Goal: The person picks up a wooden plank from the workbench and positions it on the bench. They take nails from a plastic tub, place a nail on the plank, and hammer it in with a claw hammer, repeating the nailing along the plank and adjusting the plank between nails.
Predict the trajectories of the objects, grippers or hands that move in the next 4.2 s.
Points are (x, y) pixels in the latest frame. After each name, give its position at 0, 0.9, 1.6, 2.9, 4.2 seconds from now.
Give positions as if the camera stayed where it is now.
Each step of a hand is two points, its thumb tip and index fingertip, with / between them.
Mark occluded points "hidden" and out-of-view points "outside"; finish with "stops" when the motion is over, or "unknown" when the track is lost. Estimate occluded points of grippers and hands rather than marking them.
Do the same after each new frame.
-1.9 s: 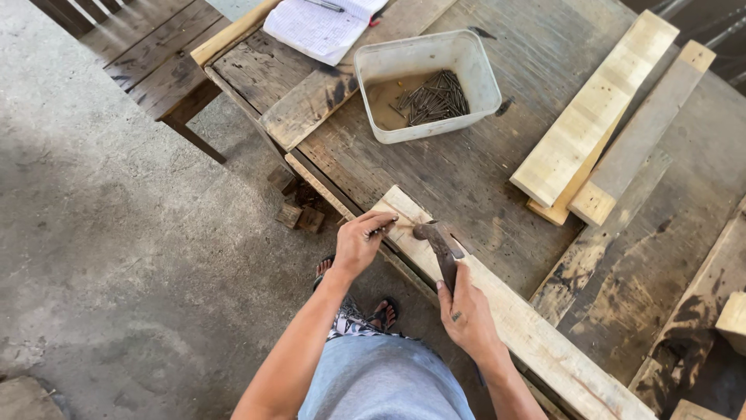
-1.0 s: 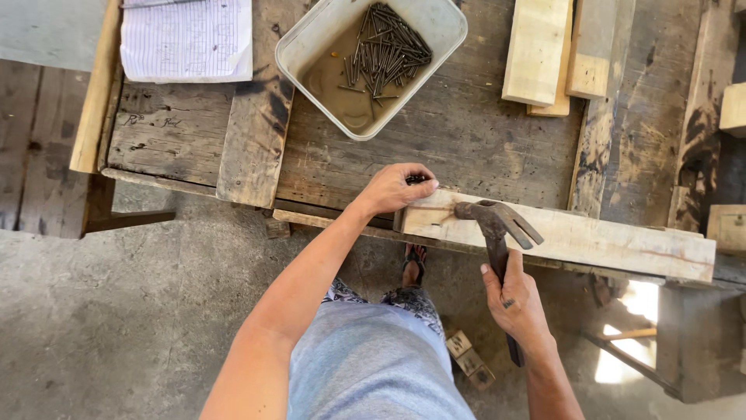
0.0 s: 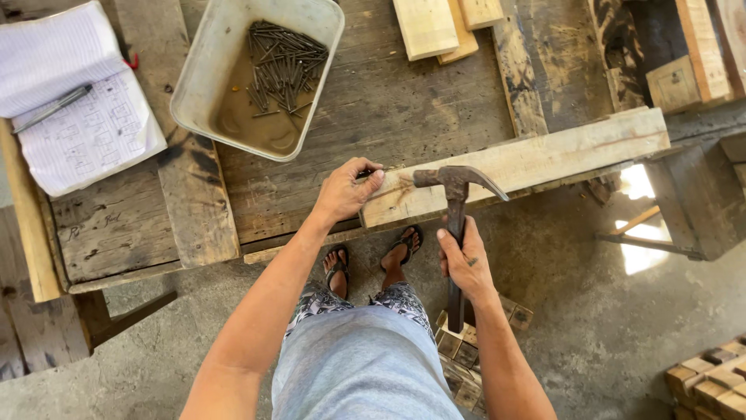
claw hammer: (456, 222) (469, 234) (470, 237) (561, 352) (611, 368)
right hand: (440, 230)/(443, 223) (457, 245)/(459, 237) (457, 251)/(458, 240) (491, 297)/(501, 271) outside/(626, 389)

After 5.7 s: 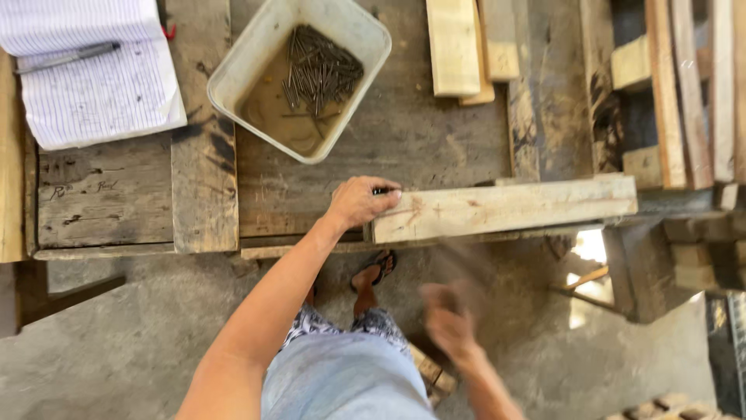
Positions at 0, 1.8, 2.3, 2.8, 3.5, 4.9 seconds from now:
claw hammer: (457, 292) hidden hidden hidden (621, 172) hidden
long pale wooden plank: (505, 208) (395, 191) (373, 193) (483, 194) (504, 203) (509, 210)
handful of nails: (381, 190) hidden hidden hidden (346, 192) hidden
left hand: (399, 200)/(395, 191) (385, 174)/(364, 172) (379, 176)/(343, 166) (369, 171)/(336, 166) (366, 184)/(360, 179) (353, 192)/(357, 188)

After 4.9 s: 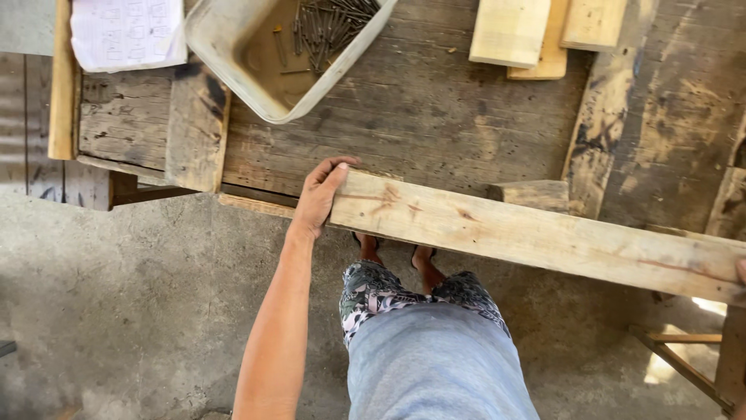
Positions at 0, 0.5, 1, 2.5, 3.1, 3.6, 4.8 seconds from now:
claw hammer: hidden hidden (705, 255) (521, 180) (367, 320) (391, 278) (411, 279)
long pale wooden plank: (542, 239) (523, 234) (520, 231) (536, 231) (517, 226) (526, 229) (521, 233)
left hand: (346, 167)/(356, 163) (360, 173)/(359, 167) (364, 174)/(352, 157) (368, 175)/(365, 166) (371, 169)/(367, 162) (369, 168)/(366, 159) (322, 210)/(331, 214)

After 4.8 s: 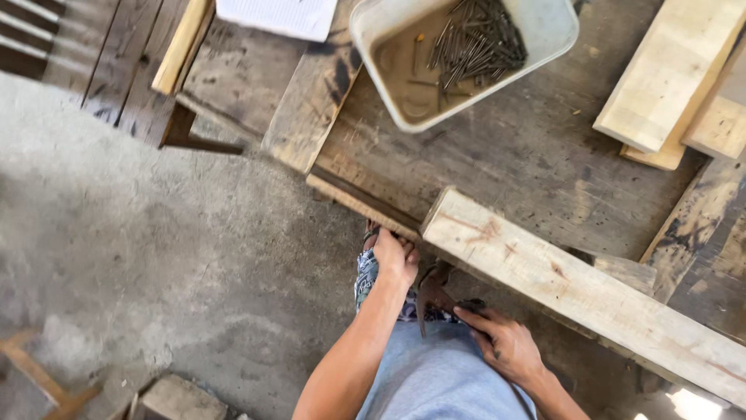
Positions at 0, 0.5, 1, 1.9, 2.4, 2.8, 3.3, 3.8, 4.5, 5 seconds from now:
claw hammer: (457, 312) (437, 364) (354, 365) (293, 349) (367, 370) (541, 351) (535, 349) (528, 378) (566, 400) (512, 397)
long pale wooden plank: (594, 297) (594, 297) (594, 297) (594, 297) (594, 297) (599, 298) (604, 309) (604, 315) (601, 315) (620, 332)
handful of nails: hidden (381, 270) (348, 281) (309, 252) hidden hidden hidden hidden hidden (548, 272)
left hand: (387, 218)/(396, 226) (382, 245)/(387, 260) (354, 295)/(360, 294) (323, 274)/(316, 269) (564, 283)/(562, 273) (575, 258)/(563, 248) (573, 257)/(556, 246) (570, 266)/(556, 252) (563, 274)/(550, 262) (552, 271)/(548, 267)
right hand: (475, 332)/(458, 307) (415, 359)/(443, 343) (338, 355)/(371, 354) (311, 335)/(321, 335) (386, 362)/(371, 353) (545, 342)/(536, 342) (535, 341)/(525, 342) (539, 375)/(534, 370) (584, 396)/(573, 393) (526, 392)/(516, 390)

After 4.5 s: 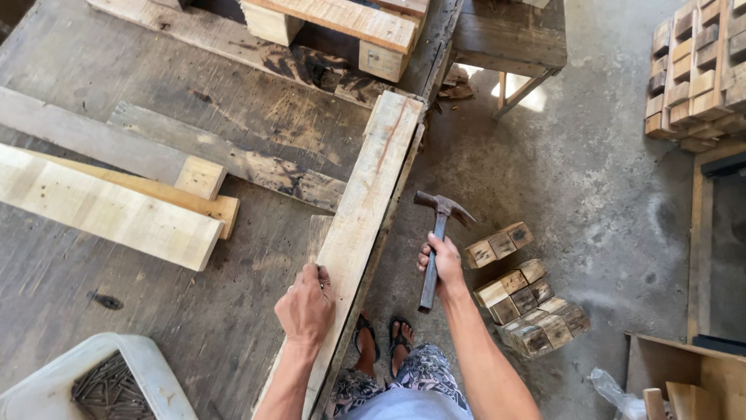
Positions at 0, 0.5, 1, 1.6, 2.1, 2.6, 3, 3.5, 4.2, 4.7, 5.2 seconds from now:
claw hammer: (437, 239) (450, 276) (491, 338) (459, 354) outside outside outside outside outside outside outside
long pale wooden plank: (347, 245) (356, 233) (348, 256) (348, 258) (335, 280) (332, 298) (316, 369) stops
handful of nails: hidden (325, 280) (254, 366) (252, 351) (246, 386) outside outside outside outside outside outside
single nail: hidden hidden hidden hidden hidden hidden hidden hidden (331, 416) outside (338, 388)
left hand: (324, 269)/(317, 277) (323, 277)/(321, 280) (258, 348)/(252, 360) (254, 338)/(251, 349) (265, 326)/(263, 331) (264, 321)/(260, 326) outside outside (314, 415)/(319, 412) (338, 418)/(339, 408) (330, 388)/(335, 384)
right hand: (429, 227)/(430, 233) (442, 265)/(444, 272) (480, 323)/(481, 332) (449, 345)/(451, 353) outside outside outside outside outside outside outside

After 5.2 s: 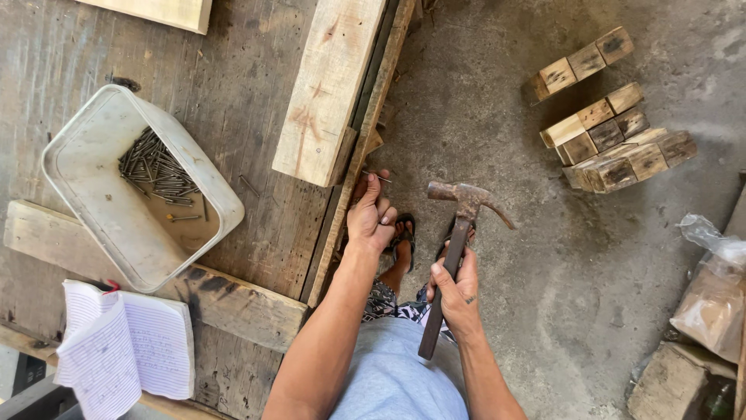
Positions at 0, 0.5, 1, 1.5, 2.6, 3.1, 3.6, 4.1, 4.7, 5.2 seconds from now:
claw hammer: (455, 247) (450, 251) (418, 237) (453, 248) (433, 235) (426, 248) (460, 261) (421, 252) (492, 291) (464, 286)
long pale wooden plank: (332, 76) (332, 76) (332, 76) (332, 76) (332, 76) (343, 44) (339, 46) (341, 42) stops
handful of nails: (379, 213) (381, 204) (377, 207) (379, 208) (268, 133) (305, 96) (303, 93) (306, 89) stops
left hand: (369, 175)/(374, 174) (368, 166)/(375, 168) (364, 163)/(368, 163) (365, 163)/(371, 164) (278, 113)/(278, 107) (314, 88)/(289, 71) (313, 83)/(288, 66) (316, 81)/(291, 63) stops
right hand: (435, 265)/(447, 246) (432, 268)/(443, 249) (401, 251)/(416, 236) (422, 249)/(443, 238) (411, 240)/(430, 232) (409, 251)/(423, 244) (437, 255)/(459, 243) (403, 250)/(420, 238) (442, 268)/(470, 266) (417, 256)/(442, 250)

